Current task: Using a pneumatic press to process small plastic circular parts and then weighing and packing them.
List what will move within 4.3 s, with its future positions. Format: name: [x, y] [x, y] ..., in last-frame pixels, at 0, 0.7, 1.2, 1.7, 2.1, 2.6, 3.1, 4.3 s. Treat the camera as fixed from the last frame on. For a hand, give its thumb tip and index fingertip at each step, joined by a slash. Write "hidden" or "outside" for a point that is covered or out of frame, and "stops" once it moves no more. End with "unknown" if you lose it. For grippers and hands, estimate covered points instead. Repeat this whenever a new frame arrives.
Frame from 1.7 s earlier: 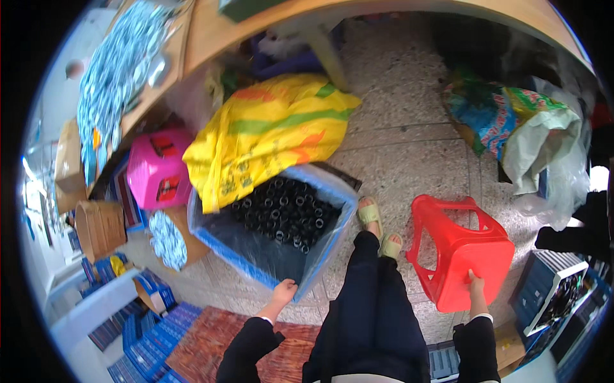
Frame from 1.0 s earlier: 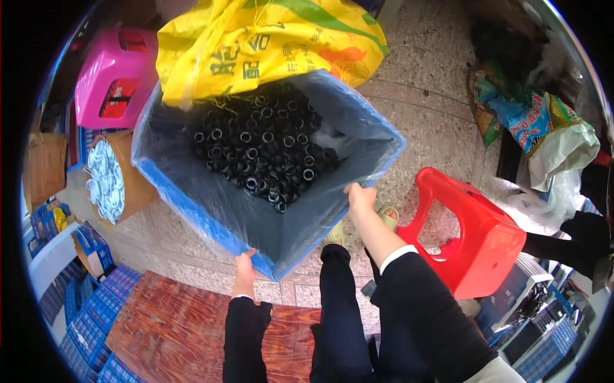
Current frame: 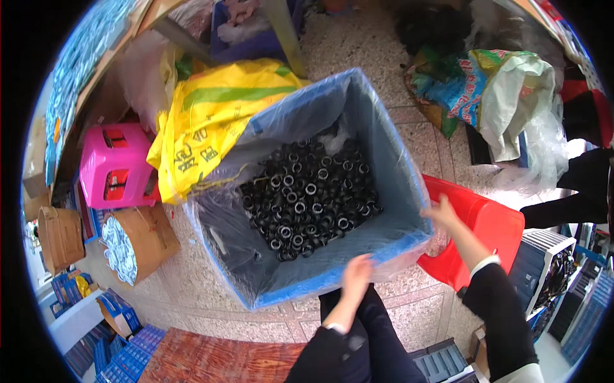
blue plastic-lined crate of black rings: [309, 194] [350, 173] [364, 163] [372, 152] [380, 138] [387, 103] [380, 100] [372, 67]
left hand: [373, 264]/[371, 257] [330, 295]/[325, 288] [372, 280]/[372, 277] [331, 263]/[334, 266] [284, 242]/[287, 238] [276, 176]/[286, 176] [298, 183]/[302, 186] [287, 206]/[285, 205]
right hand: [426, 211]/[445, 193] [454, 155]/[464, 147] [439, 164]/[438, 156] [437, 218]/[445, 217] [450, 203]/[453, 206] [447, 143]/[453, 149] [422, 216]/[428, 217] [450, 209]/[445, 211]

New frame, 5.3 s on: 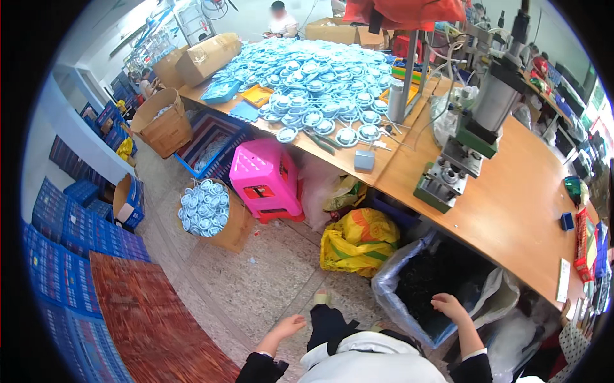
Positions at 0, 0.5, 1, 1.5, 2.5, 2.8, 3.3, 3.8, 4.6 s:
left hand: [305, 323]/[302, 318] [261, 248]/[264, 241] [361, 232]/[365, 230] [439, 327]/[440, 325] outside outside outside/[435, 381] outside outside
right hand: [433, 302]/[433, 298] [380, 282]/[385, 277] [426, 376]/[427, 374] outside outside outside outside outside unknown

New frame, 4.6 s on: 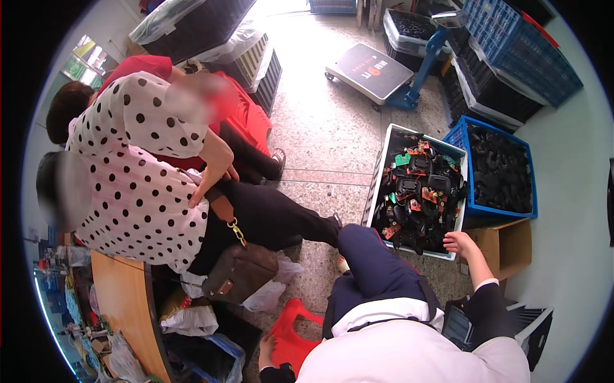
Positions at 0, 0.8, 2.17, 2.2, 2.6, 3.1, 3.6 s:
beige tote bag holding plastic bags: hidden [186, 66] [175, 58] [175, 61] [177, 80] [182, 71] [179, 57]
left hand: [273, 336]/[271, 335] [283, 261]/[284, 261] [240, 88]/[236, 89] [235, 83]/[231, 85] [204, 90]/[200, 89] [209, 71]/[207, 71] [209, 61]/[197, 66]
right hand: [449, 233]/[446, 236] [391, 115]/[390, 119] [207, 68]/[204, 71] [202, 73]/[199, 76] [208, 91]/[205, 93] [207, 83]/[207, 85] [204, 65]/[204, 67]

